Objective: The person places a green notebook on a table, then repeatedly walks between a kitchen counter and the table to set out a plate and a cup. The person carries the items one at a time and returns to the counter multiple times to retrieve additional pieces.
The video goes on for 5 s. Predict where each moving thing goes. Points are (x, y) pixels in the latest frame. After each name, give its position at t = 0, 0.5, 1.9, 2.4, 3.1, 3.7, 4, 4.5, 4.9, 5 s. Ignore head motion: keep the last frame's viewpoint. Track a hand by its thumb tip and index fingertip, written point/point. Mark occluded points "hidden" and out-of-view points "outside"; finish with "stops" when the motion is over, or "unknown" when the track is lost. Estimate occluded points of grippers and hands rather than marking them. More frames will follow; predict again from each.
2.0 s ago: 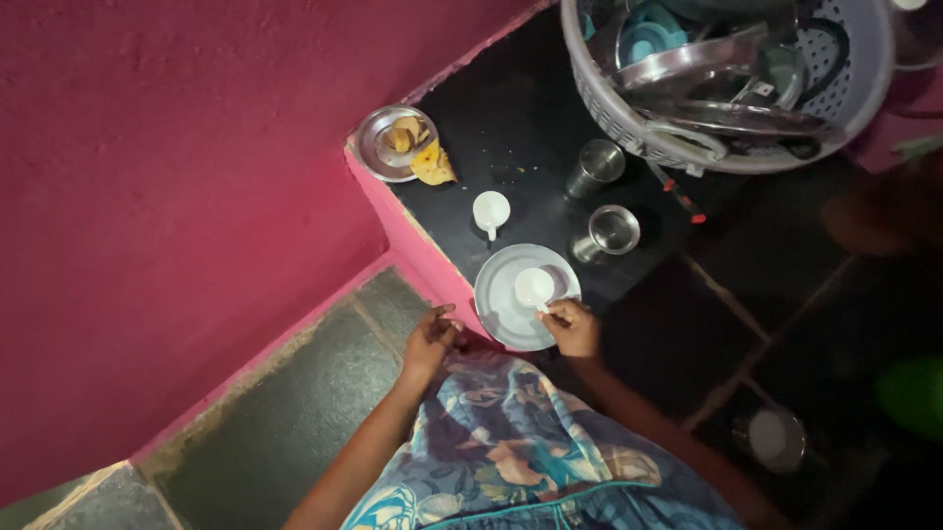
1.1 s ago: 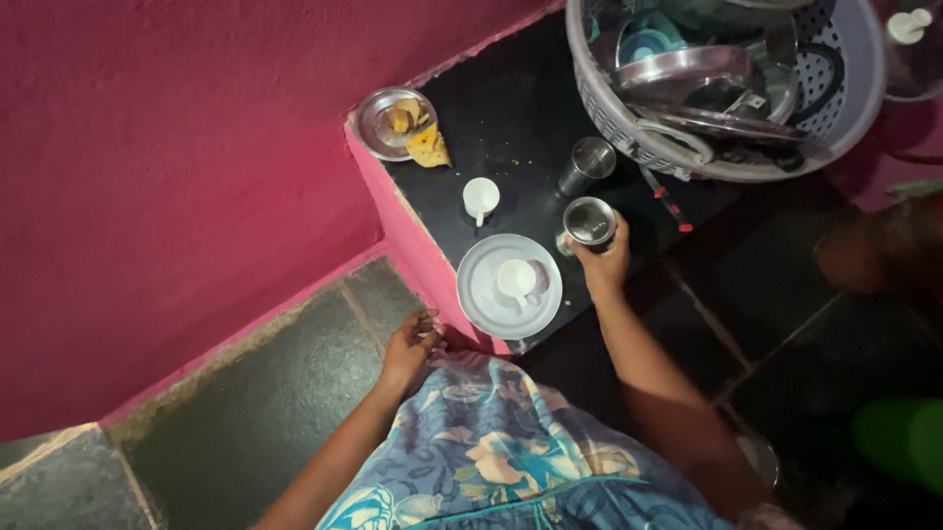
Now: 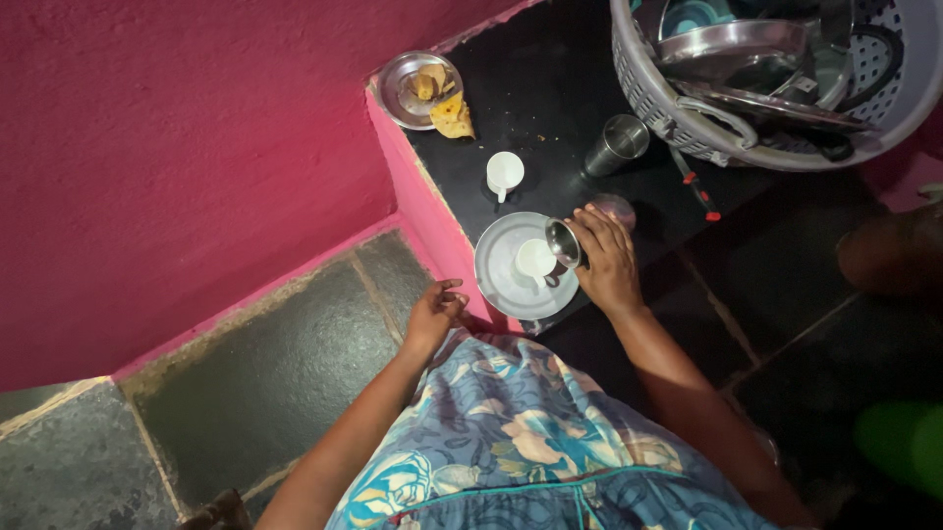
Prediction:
round grey metal plate: (528, 266) (528, 266) (519, 272) (365, 287) outside outside outside outside outside outside
small white cup: (536, 259) (536, 259) (526, 262) (365, 273) outside outside outside outside outside outside
small steel pot with flared rim: (572, 243) (572, 238) (611, 208) (611, 208) hidden hidden hidden hidden hidden hidden
left hand: (464, 299)/(461, 282) (469, 296)/(466, 281) (469, 289)/(463, 270) (310, 338)/(298, 318) outside outside outside outside outside outside
right hand: (577, 253)/(570, 220) (573, 251)/(574, 216) (567, 286)/(572, 263) (428, 277)/(425, 249) outside outside outside outside outside outside

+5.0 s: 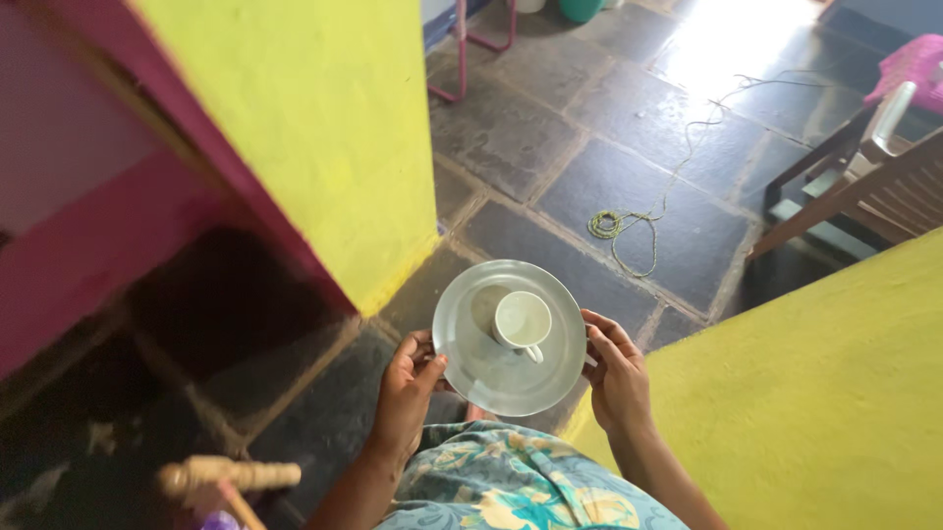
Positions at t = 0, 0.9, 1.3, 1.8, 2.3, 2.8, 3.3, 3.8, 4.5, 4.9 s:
round grey metal plate: (510, 337) (602, 115) (679, 95) (841, 89) outside outside outside outside outside outside
small white cup: (522, 319) (615, 108) (695, 91) (860, 87) outside outside outside outside outside outside
left hand: (445, 356)/(447, 338) (557, 105)/(563, 102) (639, 74)/(646, 76) (806, 60)/(810, 65) outside outside outside outside outside outside
right hand: (597, 329)/(583, 316) (658, 127)/(660, 123) (729, 115)/(731, 115) (902, 117)/(896, 119) outside outside outside outside outside outside

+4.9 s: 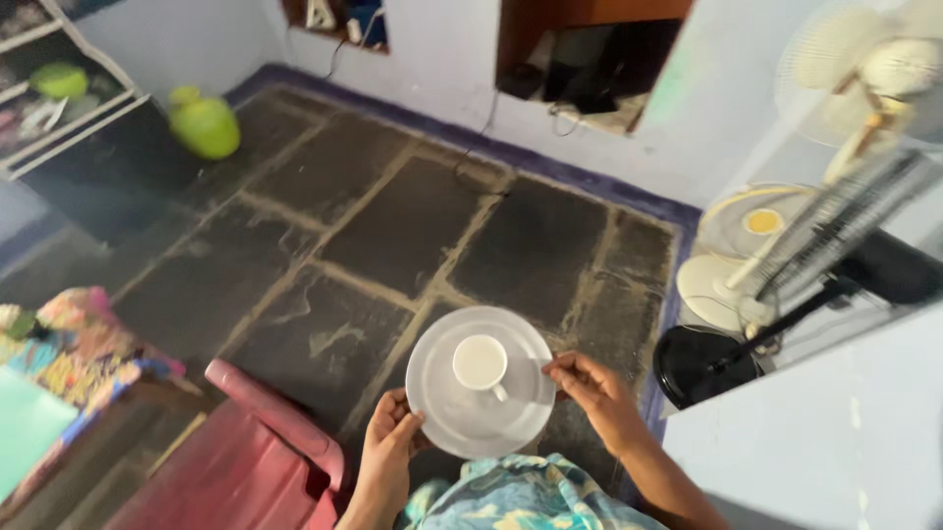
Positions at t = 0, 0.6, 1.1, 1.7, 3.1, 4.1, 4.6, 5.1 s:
round grey metal plate: (480, 383) (375, 257) (277, 218) (156, 218) (31, 388) outside outside (104, 287)
small white cup: (479, 362) (365, 236) (262, 193) (90, 154) outside outside outside outside
left hand: (417, 413)/(420, 396) (334, 294)/(332, 285) (250, 257)/(243, 253) (151, 254)/(140, 255) (76, 378)/(70, 396) (14, 347)/(10, 368) (25, 323)/(19, 343) (184, 271)/(184, 292)
right hand: (562, 374)/(549, 370) (422, 206)/(414, 196) (283, 159)/(261, 142) (154, 154)/(89, 176) (36, 330)/outside (9, 367)/outside outside (33, 292)/(20, 322)

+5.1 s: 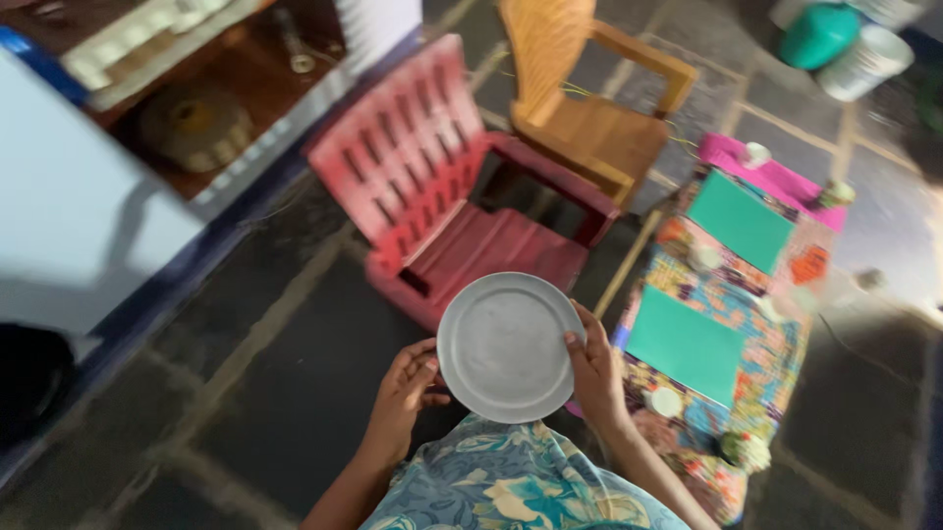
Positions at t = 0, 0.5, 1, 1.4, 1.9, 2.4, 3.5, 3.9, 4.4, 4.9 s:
round grey metal plate: (511, 347) (284, 329) (193, 188) (167, 119) (188, 3) outside outside outside outside outside
left hand: (429, 363)/(436, 348) (156, 449)/(168, 424) (67, 293)/(81, 279) (75, 145)/(94, 140) (126, 4)/(146, 8) outside outside outside outside outside
right hand: (570, 333)/(572, 307) (327, 297)/(324, 263) (225, 160)/(225, 134) (201, 81)/(206, 76) outside outside outside outside outside outside

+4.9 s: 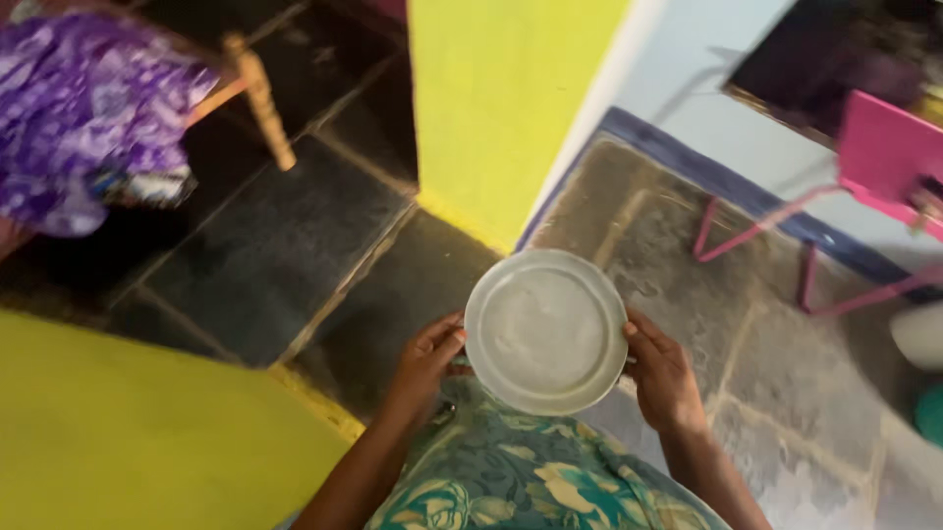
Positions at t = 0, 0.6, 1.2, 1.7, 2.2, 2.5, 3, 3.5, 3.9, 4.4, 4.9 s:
round grey metal plate: (547, 331) (340, 151) (138, 120) outside outside outside outside outside outside outside outside
left hand: (458, 331)/(468, 315) (278, 192)/(275, 184) (87, 169)/(89, 174) outside outside outside outside outside outside outside outside
right hand: (629, 325)/(609, 307) (392, 103)/(378, 106) (168, 59)/(157, 73) outside outside outside outside outside outside outside outside

